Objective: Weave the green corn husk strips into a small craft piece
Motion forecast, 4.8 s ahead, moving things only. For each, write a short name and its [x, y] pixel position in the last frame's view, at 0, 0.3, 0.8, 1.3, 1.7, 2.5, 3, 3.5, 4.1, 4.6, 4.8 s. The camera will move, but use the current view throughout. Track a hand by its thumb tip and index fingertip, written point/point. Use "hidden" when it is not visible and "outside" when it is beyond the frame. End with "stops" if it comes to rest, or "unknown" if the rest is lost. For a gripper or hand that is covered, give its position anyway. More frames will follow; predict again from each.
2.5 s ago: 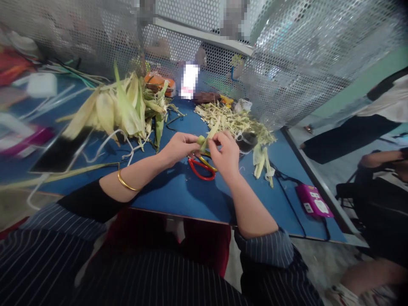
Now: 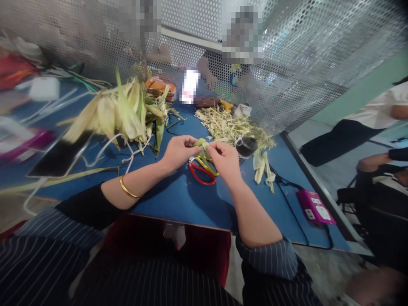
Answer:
woven green corn husk strips: [202, 145] [202, 147] [204, 148] [204, 153] [207, 161] [206, 159] [202, 152] [204, 152] [190, 134] [201, 137] [199, 136]
right hand: [209, 148]/[208, 154] [208, 148]/[207, 155] [207, 148]/[211, 145] [206, 148]/[204, 152] [209, 149]/[208, 153] [219, 139]/[217, 145] [225, 136]/[227, 134] [213, 141]/[212, 146] [211, 147]/[208, 150] [194, 152]/[196, 158] [193, 154]/[194, 160]

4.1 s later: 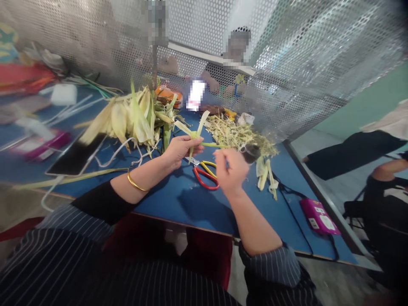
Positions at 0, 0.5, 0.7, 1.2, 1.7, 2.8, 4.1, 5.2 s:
woven green corn husk strips: [197, 139] [207, 143] [205, 142] [202, 142] [202, 143] [209, 160] [209, 168] [210, 167]
left hand: [205, 140]/[202, 142] [211, 151]/[211, 152] [209, 146]/[209, 152] [207, 143]/[207, 148] [208, 149]/[204, 150] [215, 157]/[209, 163] [214, 168]/[207, 172] [212, 171]/[208, 176]
right hand: [217, 153]/[214, 156] [201, 156]/[202, 162] [200, 159]/[200, 164] [193, 163]/[191, 168] [209, 154]/[210, 157] [213, 149]/[212, 154] [208, 155]/[209, 159] [208, 155]/[208, 158]

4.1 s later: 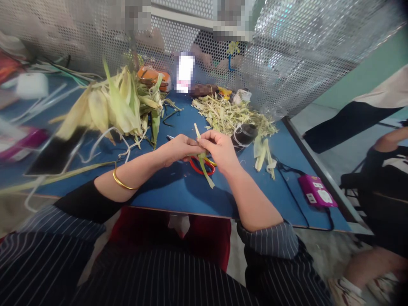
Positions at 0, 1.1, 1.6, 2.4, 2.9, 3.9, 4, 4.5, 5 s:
woven green corn husk strips: [201, 154] [202, 153] [198, 141] [203, 146] [203, 147] [206, 149] [207, 150] [207, 149] [202, 149]
left hand: [206, 153]/[199, 158] [204, 156]/[200, 163] [202, 134]/[204, 144] [205, 144]/[204, 153] [205, 147]/[204, 153] [205, 152]/[192, 158] [205, 154]/[193, 159] [208, 151]/[201, 161] [207, 141]/[206, 152]
right hand: [199, 140]/[200, 143] [199, 139]/[199, 143] [216, 125]/[214, 133] [207, 132]/[207, 138] [206, 133]/[206, 139] [204, 135]/[205, 142] [206, 134]/[206, 142] [209, 131]/[208, 137] [210, 127]/[207, 133]

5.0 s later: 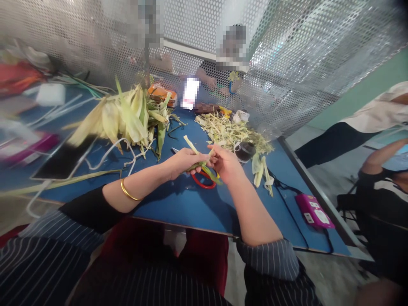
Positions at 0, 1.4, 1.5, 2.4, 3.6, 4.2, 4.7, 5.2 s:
woven green corn husk strips: [205, 163] [197, 144] [198, 145] [198, 149] [207, 157] [201, 149] [204, 162] [208, 164]
left hand: [210, 156]/[208, 166] [198, 140]/[199, 148] [198, 144]/[200, 146] [201, 147]/[200, 146] [210, 156]/[205, 164] [206, 149]/[203, 154] [210, 166]/[208, 171] [209, 167]/[198, 173]
right hand: [213, 144]/[209, 148] [209, 151]/[208, 142] [207, 153]/[203, 144] [191, 167]/[189, 168] [217, 144]/[213, 148] [201, 156]/[204, 165] [204, 153]/[204, 156] [208, 151]/[209, 156]

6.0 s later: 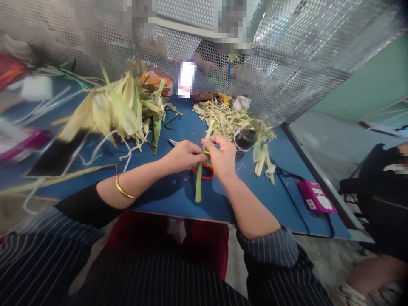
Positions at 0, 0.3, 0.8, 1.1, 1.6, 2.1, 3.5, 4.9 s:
woven green corn husk strips: [205, 154] [198, 144] [204, 152] [197, 139] [192, 132] [198, 138] [202, 146] [202, 147]
left hand: [207, 157]/[198, 164] [201, 133]/[205, 147] [208, 151]/[207, 157] [200, 134]/[202, 142] [195, 132]/[199, 133] [198, 139]/[199, 137] [206, 147]/[205, 150] [204, 147]/[204, 153]
right hand: [207, 138]/[207, 145] [232, 124]/[229, 127] [206, 136]/[207, 144] [210, 135]/[206, 142] [221, 130]/[210, 136] [199, 144]/[197, 146] [215, 132]/[211, 137] [208, 135]/[205, 143]

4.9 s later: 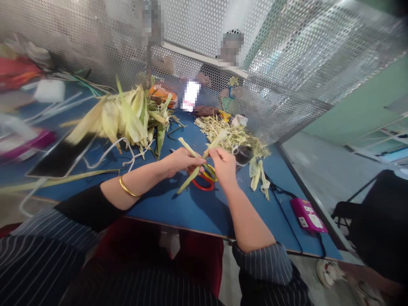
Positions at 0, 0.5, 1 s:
woven green corn husk strips: [203, 159] [193, 153] [205, 144]
left hand: [206, 159]/[205, 165] [199, 150]/[197, 152] [198, 152]/[206, 141]

